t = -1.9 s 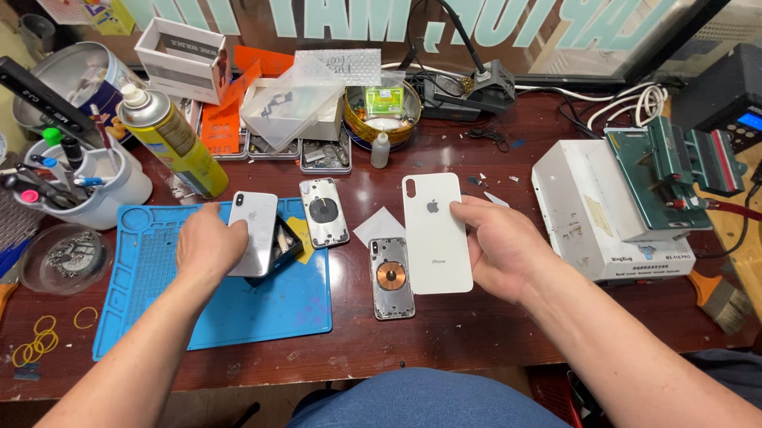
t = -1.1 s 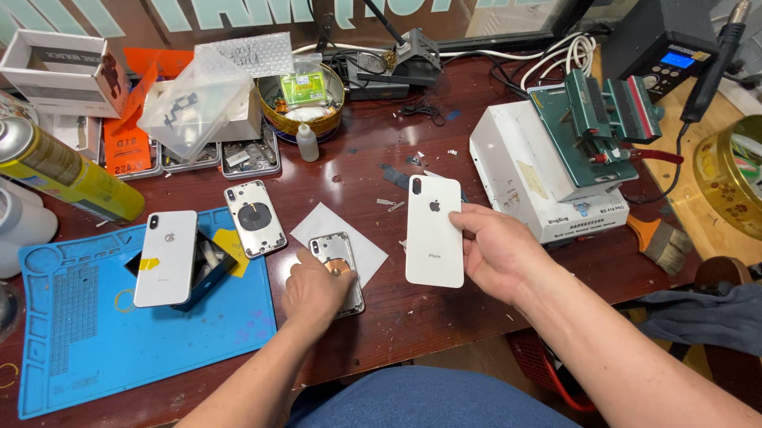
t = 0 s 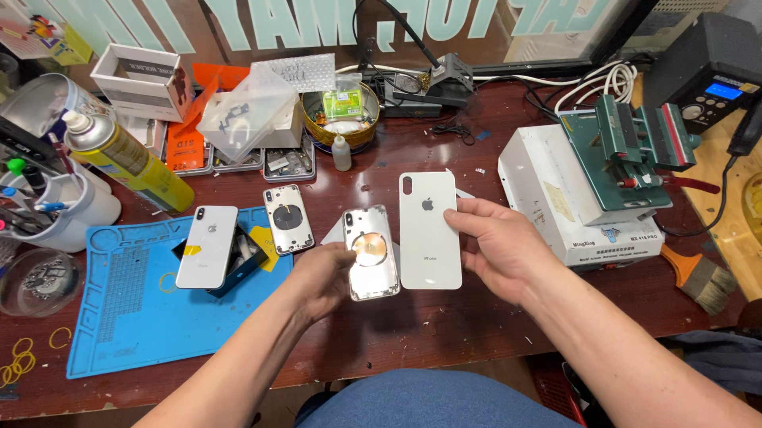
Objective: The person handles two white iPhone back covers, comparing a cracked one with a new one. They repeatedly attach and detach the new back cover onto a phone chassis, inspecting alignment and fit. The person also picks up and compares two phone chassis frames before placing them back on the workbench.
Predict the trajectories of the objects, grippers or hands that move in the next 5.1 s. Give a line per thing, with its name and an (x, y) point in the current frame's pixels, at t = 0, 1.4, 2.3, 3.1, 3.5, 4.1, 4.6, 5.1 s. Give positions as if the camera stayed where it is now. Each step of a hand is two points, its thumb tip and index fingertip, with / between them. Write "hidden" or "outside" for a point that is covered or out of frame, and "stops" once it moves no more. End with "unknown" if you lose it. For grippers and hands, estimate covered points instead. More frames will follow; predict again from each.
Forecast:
new white iPhone back cover: (430, 231) (371, 186) (363, 190) (351, 183) (355, 171) (351, 162) (347, 158) (340, 157)
left hand: (354, 250)/(362, 248) (340, 182)/(359, 168) (336, 184)/(354, 173) (326, 179)/(341, 169) (286, 143)/(337, 152) (324, 168)/(346, 149) (335, 189)/(345, 162) (327, 184)/(339, 168)
right hand: (450, 212)/(442, 205) (386, 162)/(394, 148) (378, 167)/(389, 148) (372, 163)/(366, 152) (380, 152)/(364, 158) (381, 146)/(363, 151) (391, 141)/(365, 146) (374, 172)/(361, 169)

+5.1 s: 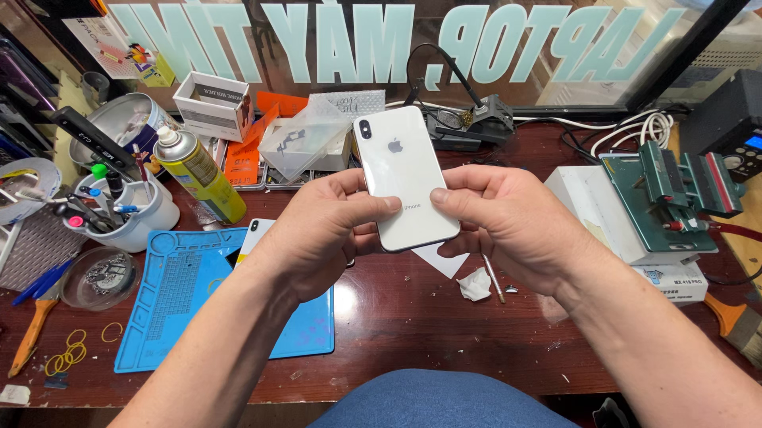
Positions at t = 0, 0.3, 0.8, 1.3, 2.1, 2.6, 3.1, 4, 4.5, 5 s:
new white iPhone back cover: (406, 178) (406, 179) (408, 200) (401, 221) (410, 236) (411, 241) (417, 238) (419, 226) stops
left hand: (394, 202)/(401, 189) (397, 206)/(403, 190) (395, 209)/(403, 195) (381, 194)/(390, 186) (394, 214)/(395, 203) (396, 220)/(402, 208) (402, 217)/(408, 205) (410, 214)/(418, 208) (401, 207)/(414, 207) (400, 210)/(410, 205)
right hand: (439, 194)/(421, 191) (438, 199)/(421, 194) (432, 204)/(423, 207) (423, 225)/(415, 225) (430, 232)/(424, 241) (427, 231)/(421, 242) (430, 225)/(427, 238) (441, 213)/(428, 225) (437, 217)/(427, 225) (435, 221)/(424, 229)

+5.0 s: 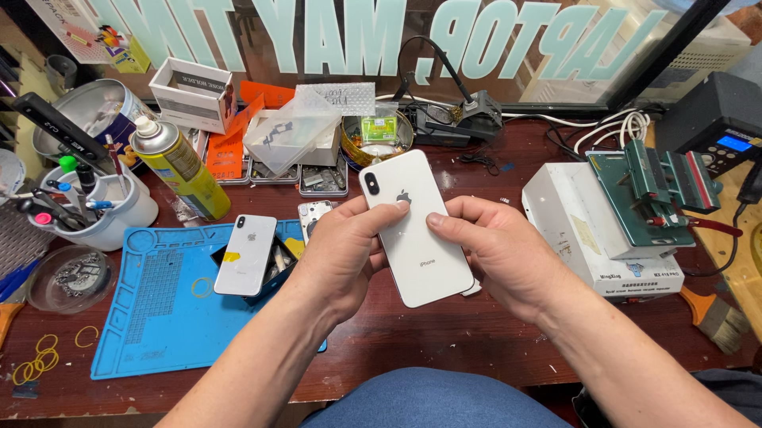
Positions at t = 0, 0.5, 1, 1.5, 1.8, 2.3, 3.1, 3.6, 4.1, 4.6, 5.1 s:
new white iPhone back cover: (416, 228) (418, 231) (417, 232) (427, 233) (428, 235) (434, 235) (445, 193) (449, 198) (447, 204) (448, 205) (447, 199)
cracked white iPhone back cover with yellow tape: (245, 254) (245, 254) (245, 254) (250, 248) (252, 246) (244, 255) (334, 198) (366, 210) stops
left hand: (400, 207)/(408, 201) (391, 197)/(403, 200) (389, 206)/(399, 210) (259, 258)/(212, 244) (276, 263)/(223, 242) (252, 253)/(230, 261) (298, 216)/(319, 193) (328, 222)/(348, 204) (332, 228)/(350, 209) stops
right hand: (436, 218)/(423, 226) (436, 219)/(427, 230) (425, 228)/(414, 232) (432, 230)/(420, 233) (435, 230)/(422, 231) (441, 230)/(429, 234) (461, 193)/(441, 194) (463, 196)/(445, 196) (456, 202)/(444, 207) stops

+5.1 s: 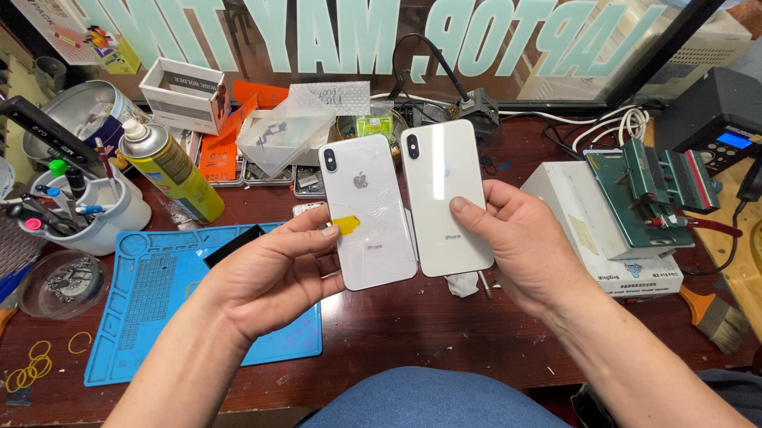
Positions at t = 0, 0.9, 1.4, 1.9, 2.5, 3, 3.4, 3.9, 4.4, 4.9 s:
new white iPhone back cover: (446, 197) (450, 204) (447, 212) (452, 215) (434, 206) (436, 211) (432, 221) stops
cracked white iPhone back cover with yellow tape: (368, 212) (369, 215) (235, 254) (238, 259) (249, 247) stops
left hand: (333, 229)/(353, 207) (333, 229)/(350, 209) (220, 259)/(226, 249) (230, 263)/(206, 257) (369, 177)/(390, 175) (404, 176)/(412, 170) (397, 183)/(402, 186) (402, 189)/(408, 191) (401, 193)/(404, 189) (405, 195)/(407, 188)
right hand: (459, 204)/(448, 202) (461, 201)/(449, 208) (458, 211)/(446, 213) (461, 214)/(451, 215) (452, 212)/(434, 204) (452, 215)/(428, 205) (448, 224)/(427, 217) (455, 206)/(430, 213) (447, 221)/(427, 214) (446, 224)/(427, 214)

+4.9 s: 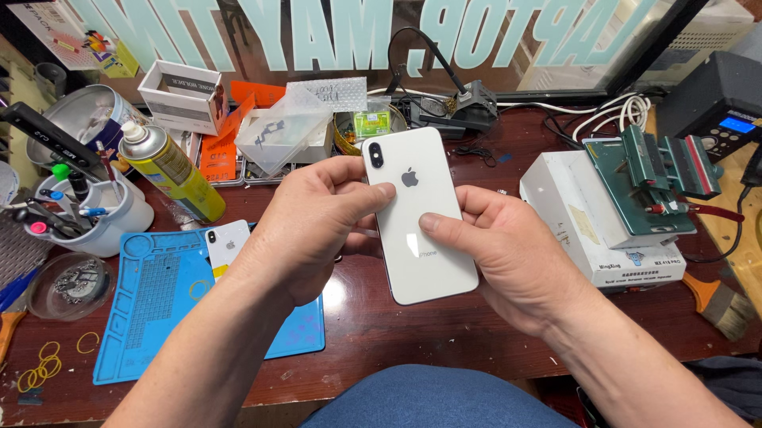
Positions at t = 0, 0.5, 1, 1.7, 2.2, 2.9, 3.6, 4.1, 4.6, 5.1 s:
new white iPhone back cover: (419, 215) (420, 215) (407, 198) (415, 199) (412, 187) (390, 189) (395, 173) (387, 183) (410, 200) (436, 209)
left hand: (390, 189)/(393, 183) (394, 192)/(396, 177) (384, 187)/(384, 166) (390, 178)/(395, 165) (391, 181)/(393, 159) (357, 179)/(366, 171) (384, 194)/(386, 168) (347, 168)/(352, 155) (371, 185)/(381, 163) (348, 148)/(397, 163)
right hand: (431, 217)/(414, 208) (429, 223)/(415, 211) (434, 204)/(411, 184) (444, 200)/(419, 193) (441, 204)/(423, 184) (455, 194)/(413, 193) (455, 197)/(419, 180) (456, 189)/(421, 193) (441, 191)/(427, 197) (456, 189)/(429, 199)

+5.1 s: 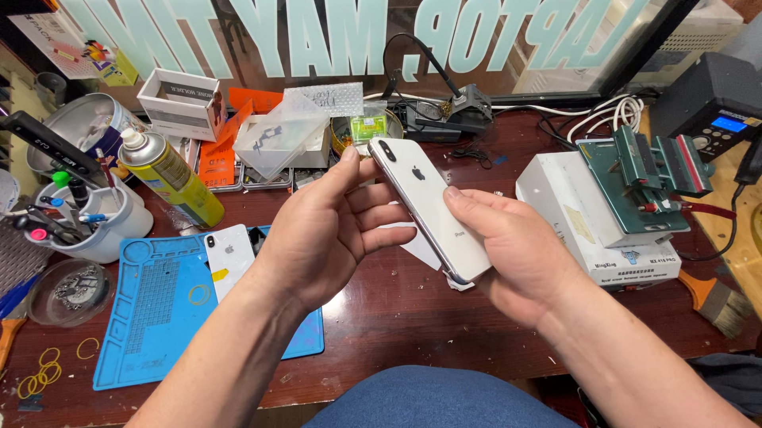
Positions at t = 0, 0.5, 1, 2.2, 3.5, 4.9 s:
new white iPhone back cover: (433, 209) (427, 210) (424, 216) (383, 214) (453, 198) (509, 153)
phone chassis with copper coil: (419, 216) hidden hidden (366, 220) (458, 198) (439, 187)
left hand: (346, 149)/(394, 165) (393, 188)/(409, 182) (388, 193)/(404, 185) (329, 188)/(361, 173) (450, 166)/(438, 142) (426, 161)/(456, 152)
right hand: (453, 189)/(427, 200) (454, 193)/(438, 198) (449, 197)/(431, 202) (412, 201)/(390, 208) (466, 218)/(444, 191) (530, 162)/(490, 148)

